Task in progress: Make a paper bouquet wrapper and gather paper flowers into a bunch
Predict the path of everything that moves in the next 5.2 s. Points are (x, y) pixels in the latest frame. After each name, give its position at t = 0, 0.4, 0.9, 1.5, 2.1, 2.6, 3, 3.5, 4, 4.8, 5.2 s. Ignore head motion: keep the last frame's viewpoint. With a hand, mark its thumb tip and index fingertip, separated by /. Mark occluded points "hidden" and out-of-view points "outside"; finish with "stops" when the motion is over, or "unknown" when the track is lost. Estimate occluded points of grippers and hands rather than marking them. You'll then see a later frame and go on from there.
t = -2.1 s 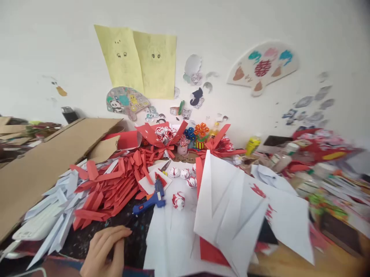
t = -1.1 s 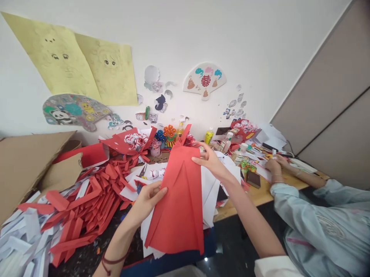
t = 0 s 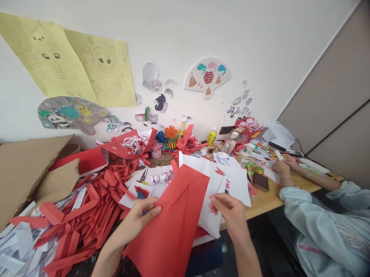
folded red paper sheet: (175, 223) (172, 224) (177, 229) (199, 163) (198, 162) (189, 163) (188, 163) (235, 165) (243, 188) (245, 214) (243, 212)
folded red paper sheet: (175, 172) (175, 172) (175, 172) (175, 172) (175, 172) (175, 172) (175, 172) (175, 172) (175, 172) (175, 172) (191, 222)
right hand: (211, 198)/(210, 199) (260, 252)/(263, 230) (212, 220)/(211, 224) (215, 204)/(217, 192) (208, 199)/(206, 196) (205, 200)/(210, 193) (204, 199)/(208, 193) (227, 199)/(230, 195) (222, 225)/(221, 219) (236, 237)/(235, 237) (234, 234)/(233, 234)

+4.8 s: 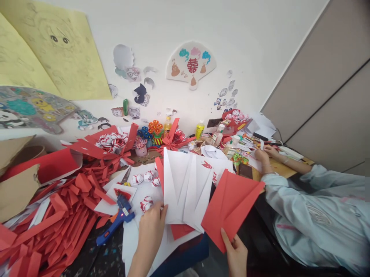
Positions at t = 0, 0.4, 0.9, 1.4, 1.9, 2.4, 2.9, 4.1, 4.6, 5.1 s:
folded red paper sheet: (230, 206) (228, 205) (226, 206) (231, 204) (222, 206) (217, 204) (223, 200) (214, 189) (108, 146) (39, 170)
folded red paper sheet: (173, 225) (173, 224) (165, 200) (141, 188) (158, 186) (168, 192) (173, 193) (133, 218) (96, 227) (17, 198)
left hand: (164, 205)/(165, 208) (169, 202)/(166, 210) (161, 199)/(160, 209) (130, 198)/(129, 200) (147, 191)/(148, 190) (163, 202)/(159, 194) (162, 203)/(162, 194) (120, 240)/(114, 230) (68, 253)/(70, 248) (8, 220)/outside
right hand: (221, 230)/(221, 229) (219, 228)/(219, 227) (218, 227)/(218, 227) (222, 229)/(223, 227) (216, 228)/(215, 226) (210, 227)/(211, 223) (214, 223)/(216, 218) (207, 216)/(209, 210) (109, 245)/(103, 242) (182, 230)/(182, 213)

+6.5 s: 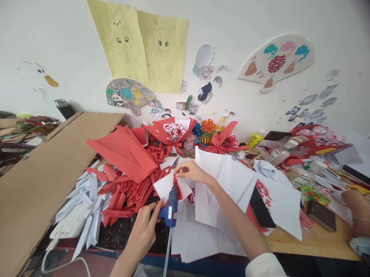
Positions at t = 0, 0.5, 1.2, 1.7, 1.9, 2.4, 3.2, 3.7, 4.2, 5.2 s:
blue hot glue gun: (170, 206) (157, 203) (161, 205) (158, 204) (154, 207) (179, 229) (206, 240) (205, 234) (213, 233) (214, 231)
small white paper with red scrap: (169, 185) (155, 184) (162, 187) (167, 183) stops
left hand: (154, 215)/(162, 200) (145, 217)/(149, 200) (150, 218)/(155, 201) (146, 218)/(150, 201) (145, 221)/(148, 204) (164, 242)/(171, 225) (194, 248)/(198, 236) (194, 242)/(198, 231) (203, 239)/(207, 231) (204, 236)/(208, 231)
right hand: (175, 176)/(175, 175) (173, 173)/(174, 173) (175, 175)/(174, 175) (174, 173)/(175, 173) (174, 175)/(173, 175) (215, 192)/(211, 180) (227, 227)/(232, 218) (228, 226)/(232, 219) (235, 231)/(232, 224) (235, 232)/(232, 224)

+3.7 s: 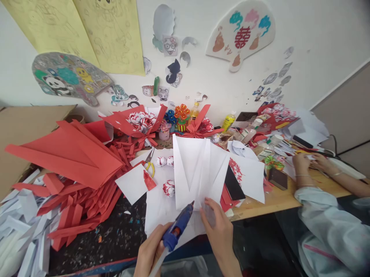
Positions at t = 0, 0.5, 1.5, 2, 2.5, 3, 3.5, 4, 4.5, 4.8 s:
blue hot glue gun: (178, 226) (186, 223) (188, 220) (184, 231) (159, 212) (138, 197) (148, 198) (148, 196) (145, 199) (145, 199)
left hand: (164, 240)/(171, 225) (175, 233)/(181, 222) (177, 229)/(183, 221) (172, 241)/(177, 229) unknown
right hand: (203, 210)/(206, 203) (208, 214)/(205, 208) (209, 215)/(206, 208) (205, 214)/(204, 209) (198, 214)/(198, 203) (197, 214)/(195, 204) (199, 212)/(196, 203) (199, 211)/(196, 203) (201, 210)/(196, 202) (201, 214)/(197, 202)

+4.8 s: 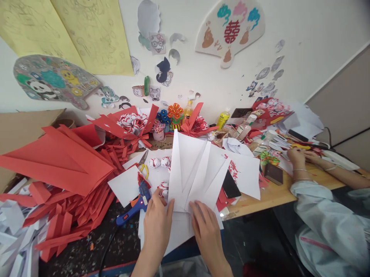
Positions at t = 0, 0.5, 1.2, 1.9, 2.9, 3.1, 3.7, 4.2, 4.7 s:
pleated white paper wrapper: (196, 172) (197, 174) (194, 164) (177, 160) (199, 170) (200, 171) (203, 176) (204, 176) (198, 165)
left hand: (170, 199)/(163, 190) (178, 201)/(175, 196) (172, 209)/(174, 211) (165, 214)/(168, 219) (174, 214)/(180, 206) (173, 214)/(178, 207) (176, 213)/(181, 201) (183, 211)/(183, 203) (180, 204)/(179, 201)
right hand: (195, 216)/(191, 203) (188, 222)/(189, 203) (199, 229)/(206, 217) (186, 209)/(178, 212) (198, 206)/(203, 195) (195, 205)/(208, 195) (192, 208)/(210, 197) (192, 208)/(211, 196) (187, 201)/(213, 193)

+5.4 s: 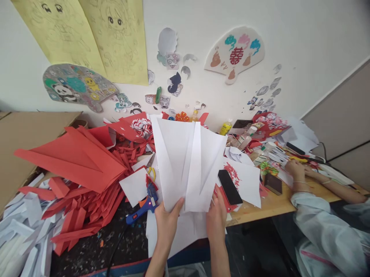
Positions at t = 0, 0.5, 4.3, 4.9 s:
pleated white paper wrapper: (188, 163) (197, 170) (188, 191) (189, 193)
left hand: (183, 198)/(179, 209) (182, 201)/(180, 197) (184, 236)/(191, 224) (172, 208)/(160, 193)
right hand: (217, 197)/(215, 186) (205, 202)/(205, 198) (193, 209)/(193, 191) (192, 206)/(190, 192)

